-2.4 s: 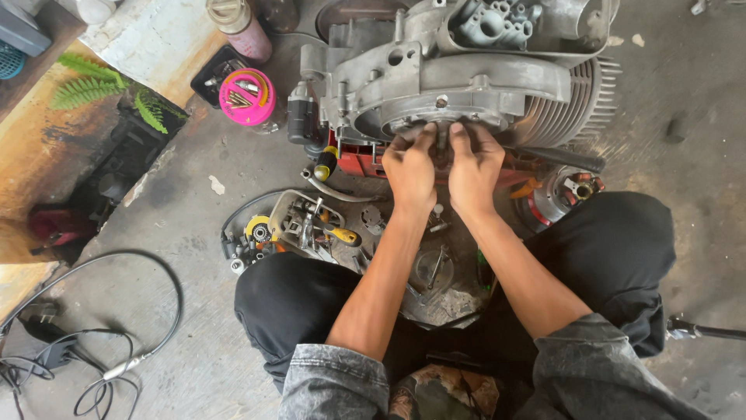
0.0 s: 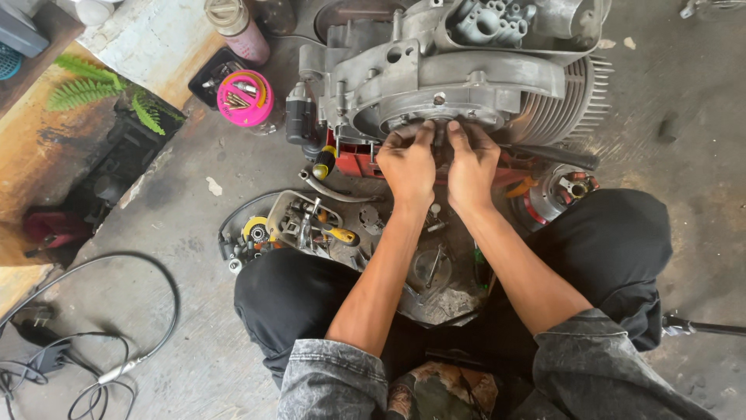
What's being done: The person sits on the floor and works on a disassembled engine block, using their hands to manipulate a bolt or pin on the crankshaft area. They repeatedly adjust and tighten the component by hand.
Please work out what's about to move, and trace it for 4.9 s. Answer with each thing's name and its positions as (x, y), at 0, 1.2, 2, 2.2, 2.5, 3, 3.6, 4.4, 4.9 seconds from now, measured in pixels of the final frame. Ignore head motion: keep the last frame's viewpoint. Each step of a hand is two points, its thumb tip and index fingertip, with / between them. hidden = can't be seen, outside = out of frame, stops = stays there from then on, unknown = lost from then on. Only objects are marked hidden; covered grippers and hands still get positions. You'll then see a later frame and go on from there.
dark brown ring-shaped oil seal: (439, 129) (445, 133) (444, 137) (447, 136) (441, 138) stops
left hand: (430, 124)/(430, 130) (436, 124)/(446, 136) (429, 135)/(428, 130) (430, 135)/(429, 133) (429, 139)/(429, 131) (425, 147)/(440, 138) (435, 141)/(434, 139) (429, 133)/(429, 145) (428, 136)/(427, 155)
right hand: (454, 126)/(448, 135) (481, 142)/(477, 155) (454, 134)/(448, 146) (449, 142)/(454, 124) (453, 143)/(452, 146) (457, 148)/(452, 145) (451, 143)/(448, 137) (452, 145)/(450, 148) (457, 149)/(453, 160)

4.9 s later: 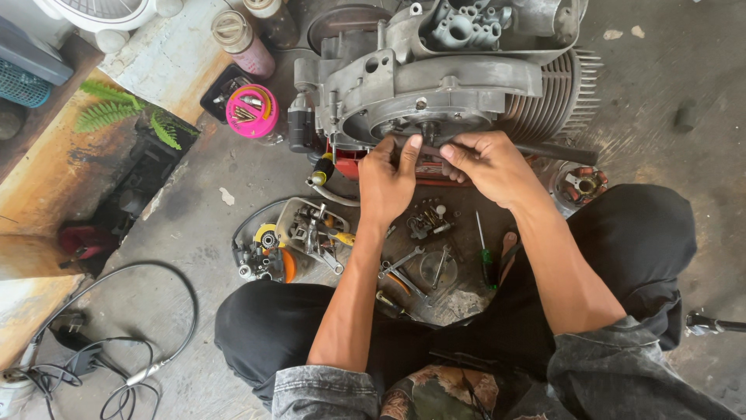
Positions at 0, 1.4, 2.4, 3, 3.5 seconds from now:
dark brown ring-shaped oil seal: (429, 147) (429, 133) (429, 134) (429, 131) (433, 124)
left hand: (413, 141)/(414, 159) (410, 128)/(418, 143) (413, 131)/(420, 148) (422, 135)/(425, 147) (427, 129)/(432, 144)
right hand: (443, 152)/(440, 163) (443, 128)/(441, 139) (442, 127)/(440, 156) (439, 126)/(436, 150) (442, 118)/(443, 155)

